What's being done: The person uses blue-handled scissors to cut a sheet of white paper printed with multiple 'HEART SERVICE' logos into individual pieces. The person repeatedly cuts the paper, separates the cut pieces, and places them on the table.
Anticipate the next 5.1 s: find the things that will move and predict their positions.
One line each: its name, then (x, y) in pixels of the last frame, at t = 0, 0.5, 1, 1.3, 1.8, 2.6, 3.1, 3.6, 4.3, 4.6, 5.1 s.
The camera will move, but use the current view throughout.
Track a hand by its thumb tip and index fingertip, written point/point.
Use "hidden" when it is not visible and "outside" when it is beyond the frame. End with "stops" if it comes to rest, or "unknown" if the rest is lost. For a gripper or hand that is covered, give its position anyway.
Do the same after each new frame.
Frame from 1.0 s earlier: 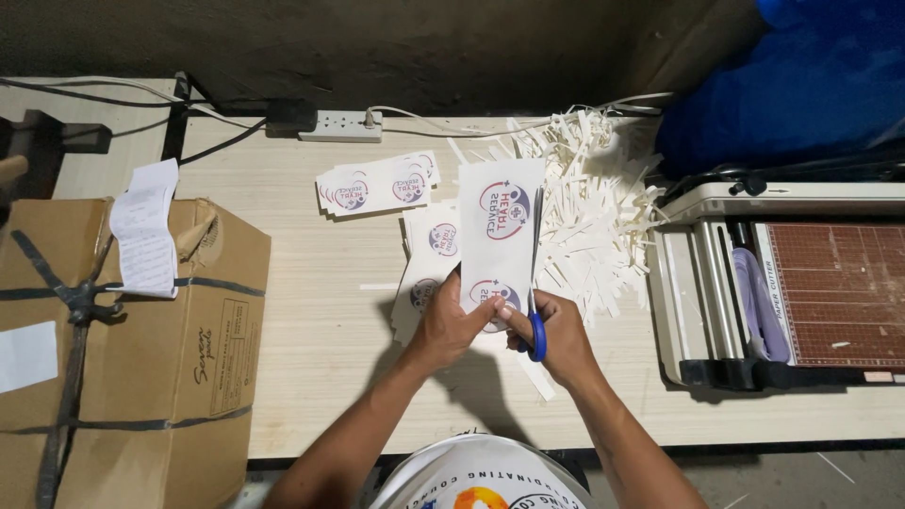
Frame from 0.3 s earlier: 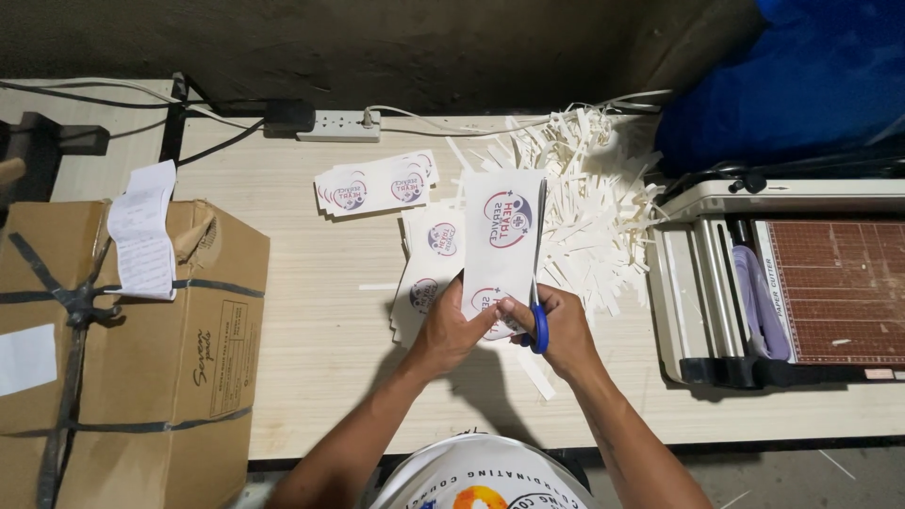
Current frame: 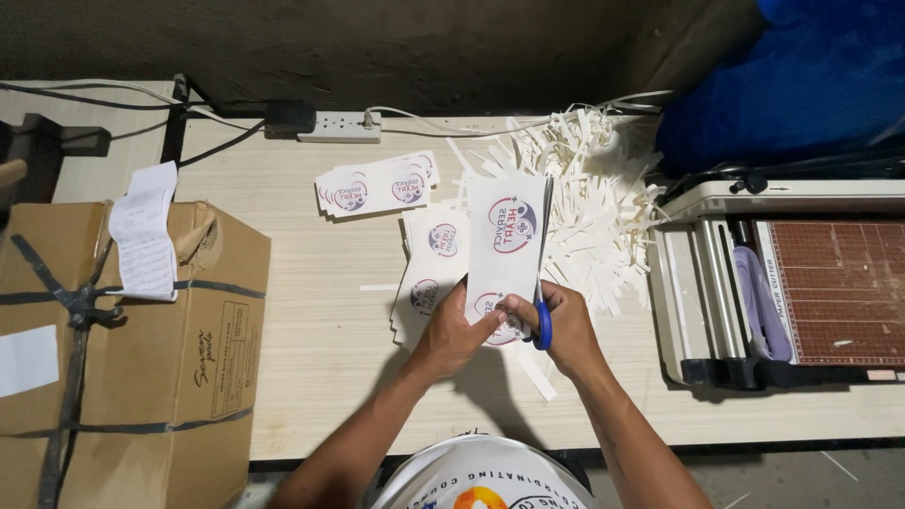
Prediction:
blue-handled scissors: (542, 277) (546, 267) (615, 233) (599, 247) (529, 289) (502, 328) (504, 323) (519, 307) (526, 301) (573, 278) (554, 286)
white paper strip with two heart logos: (503, 257) (504, 256) (505, 278) (486, 261) (419, 270) (409, 261) (412, 261) (433, 272) (435, 264) (470, 260) (486, 231)
left hand: (505, 314)/(497, 287) (505, 309)/(493, 281) (465, 311)/(462, 274) (403, 251)/(422, 234) (477, 277)/(470, 270) (476, 265)/(473, 260) (479, 266)/(477, 265) (496, 282)/(493, 272) (496, 284)/(493, 275) (488, 323)/(491, 315) (495, 289)/(484, 277)
right hand: (510, 297)/(506, 299) (516, 292)/(517, 295) (568, 259)/(573, 259) (551, 272)/(552, 277) (495, 317)/(497, 315) (478, 362)/(483, 367) (480, 356)/(489, 369) (489, 340)/(497, 349) (494, 333)/(501, 342) (525, 309)/(530, 306) (516, 309)/(522, 305)

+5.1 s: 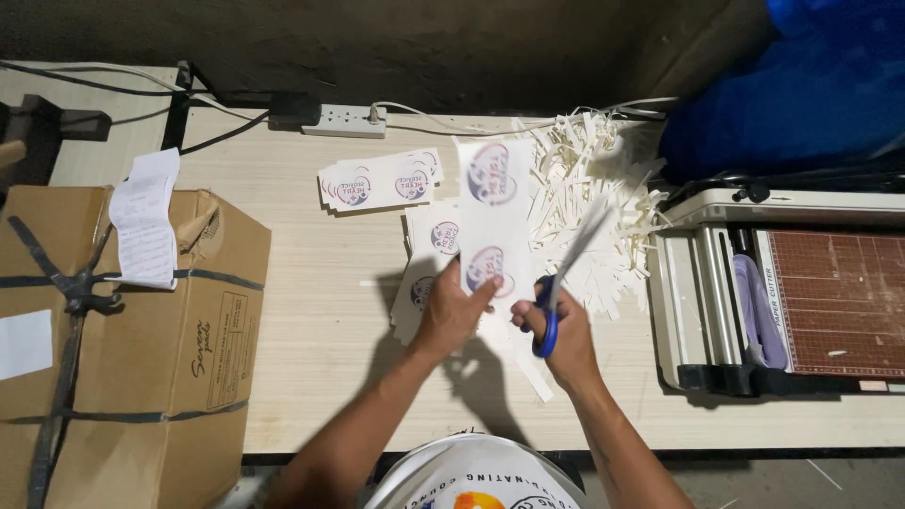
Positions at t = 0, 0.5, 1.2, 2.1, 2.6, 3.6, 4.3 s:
blue-handled scissors: (559, 280) (506, 322) (509, 316) (513, 303) (523, 297) (537, 280) (542, 274)
white paper strip with two heart logos: (492, 223) (469, 182) (476, 182) (486, 203) (496, 216) (506, 238) (507, 248)
left hand: (500, 281)/(488, 270) (481, 245)/(474, 225) (487, 247)/(478, 226) (493, 263)/(487, 244) (498, 279)/(491, 255) (506, 299)/(499, 277) (504, 310)/(501, 286)
right hand: (520, 302)/(526, 299) (482, 354)/(488, 355) (483, 346)/(494, 359) (487, 332)/(496, 346) (493, 323)/(499, 334) (504, 303)/(506, 313) (509, 298)/(508, 302)

